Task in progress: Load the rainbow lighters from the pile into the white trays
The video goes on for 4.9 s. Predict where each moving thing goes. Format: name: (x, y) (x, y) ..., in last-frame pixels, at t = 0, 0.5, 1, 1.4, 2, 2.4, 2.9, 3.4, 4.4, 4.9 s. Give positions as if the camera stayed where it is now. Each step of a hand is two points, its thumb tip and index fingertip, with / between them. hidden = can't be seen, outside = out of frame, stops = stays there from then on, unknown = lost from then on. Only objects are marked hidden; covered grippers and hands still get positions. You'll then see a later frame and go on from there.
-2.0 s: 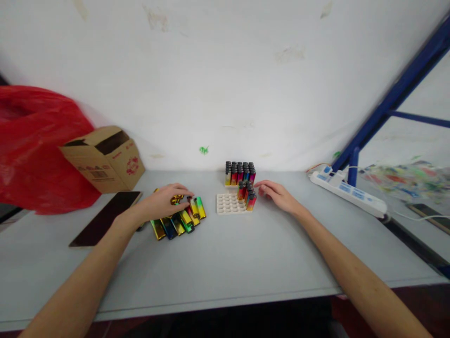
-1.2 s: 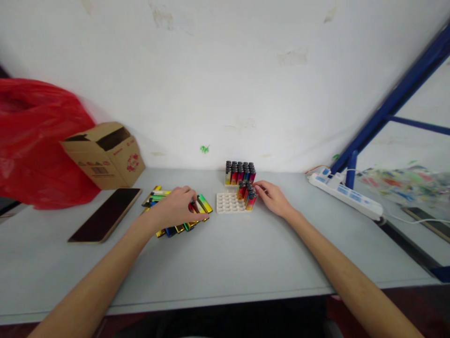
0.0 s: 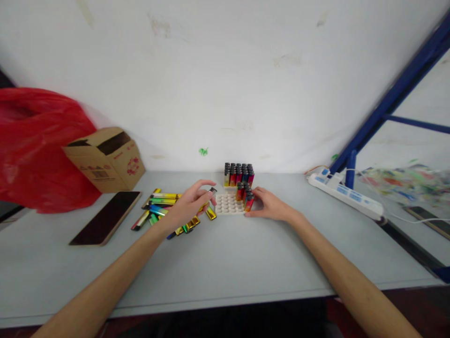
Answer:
gold metallic lighter: (206, 202) (206, 201) (204, 204) (204, 203) (206, 204) (231, 200) (239, 196) stops
green and gold lighter: (210, 212) (210, 212) (210, 212) (210, 212) (210, 212) (210, 212) (210, 212) (210, 212) (200, 197) (210, 197)
left hand: (216, 193)/(217, 189) (214, 188)/(215, 200) (211, 191)/(207, 207) (210, 194)/(206, 207) (213, 192)/(211, 206) (236, 192)/(235, 194) (241, 196)/(243, 193) (234, 199)/(226, 193) (208, 195)/(210, 188) (218, 199)/(216, 191)
right hand: (245, 216)/(245, 198) (244, 216)/(244, 196) (244, 217)/(244, 196) (244, 216)/(244, 196) (245, 217)/(243, 197) (245, 218)/(244, 198) (244, 218)/(244, 198) (244, 218)/(244, 197) (263, 180)/(260, 182) (258, 180)/(258, 181)

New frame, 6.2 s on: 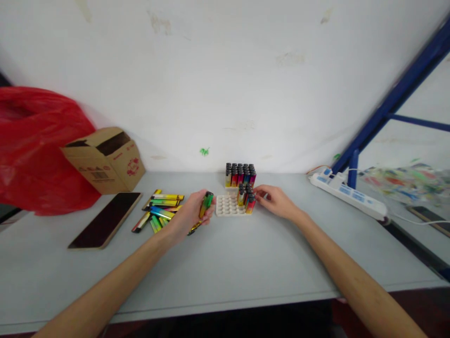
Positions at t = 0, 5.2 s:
green and gold lighter: (206, 204) (242, 201)
left hand: (211, 193)/(213, 204) (190, 193)/(190, 196)
right hand: (256, 197)/(251, 195) (288, 193)/(291, 208)

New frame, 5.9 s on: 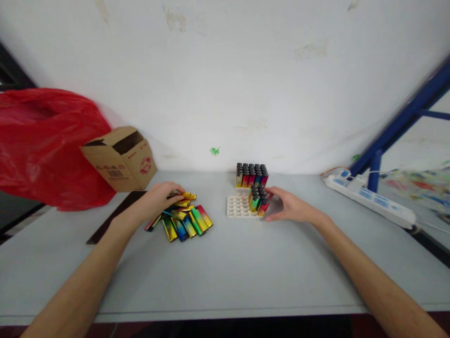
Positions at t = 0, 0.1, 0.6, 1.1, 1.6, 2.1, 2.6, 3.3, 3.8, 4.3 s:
silver and gold lighter: (184, 195) (182, 189) (225, 195) (224, 210) (219, 213) (221, 210) (247, 198) (261, 207) (259, 206) (258, 211)
left hand: (190, 197)/(185, 199) (190, 192)/(186, 193) (231, 189)/(228, 198) (236, 202)/(232, 212) (224, 199)/(223, 216) (222, 194)/(228, 206) (247, 195)/(243, 193) (262, 212)/(265, 206) (258, 211)/(263, 192) (192, 191)/(197, 185)
right hand: (267, 221)/(260, 191) (262, 224)/(258, 193) (256, 223)/(257, 202) stops

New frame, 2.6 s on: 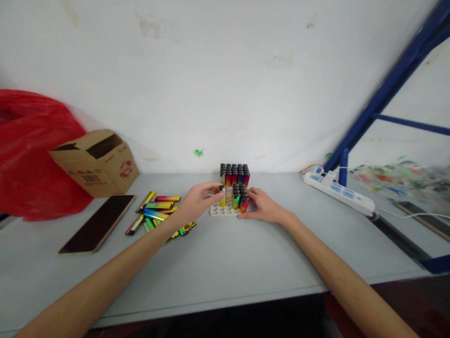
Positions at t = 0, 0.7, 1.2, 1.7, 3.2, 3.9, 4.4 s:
silver and gold lighter: (223, 196) (237, 204) (235, 204) (234, 210) stops
red and gold lighter: (167, 198) (167, 198) (167, 198) (167, 198) (209, 208) (208, 206) (217, 194)
left hand: (227, 195)/(225, 193) (242, 209)/(245, 204) (239, 209)/(243, 191) (175, 193)/(180, 187) (213, 193)/(221, 205) (209, 195)/(217, 203) (224, 196)/(225, 193)

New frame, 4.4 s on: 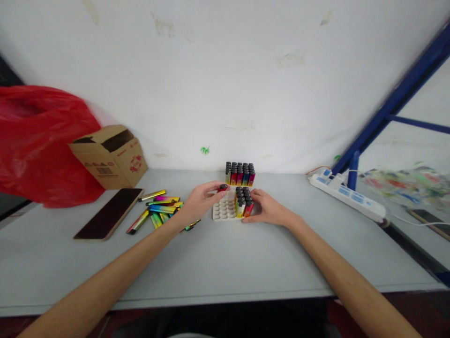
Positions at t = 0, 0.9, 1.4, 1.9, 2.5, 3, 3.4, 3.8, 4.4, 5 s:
red and gold lighter: (222, 191) (231, 193) stops
silver and gold lighter: (153, 195) (153, 195) (153, 195) (157, 193) (192, 171) (213, 204) (210, 204) (210, 203) (226, 198) (231, 202)
left hand: (229, 193)/(231, 190) (234, 202)/(237, 190) (161, 189)/(164, 186) (155, 196)/(152, 196) (193, 169)/(192, 164) (222, 191)/(226, 202) (217, 193)/(211, 208) (217, 193)/(215, 206) (230, 197)/(231, 194) (232, 200)/(236, 193)

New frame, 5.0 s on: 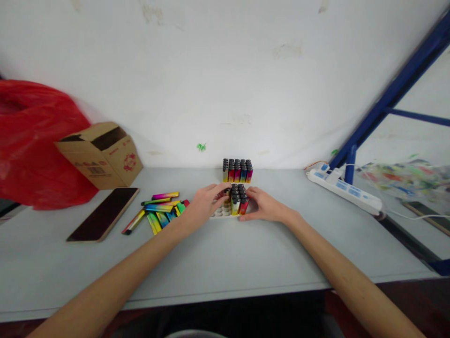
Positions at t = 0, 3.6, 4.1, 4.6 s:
silver and gold lighter: (228, 199) (216, 196) stops
left hand: (229, 197)/(233, 190) (197, 261)/(196, 271) (200, 256)/(194, 260) (205, 213)/(206, 213)

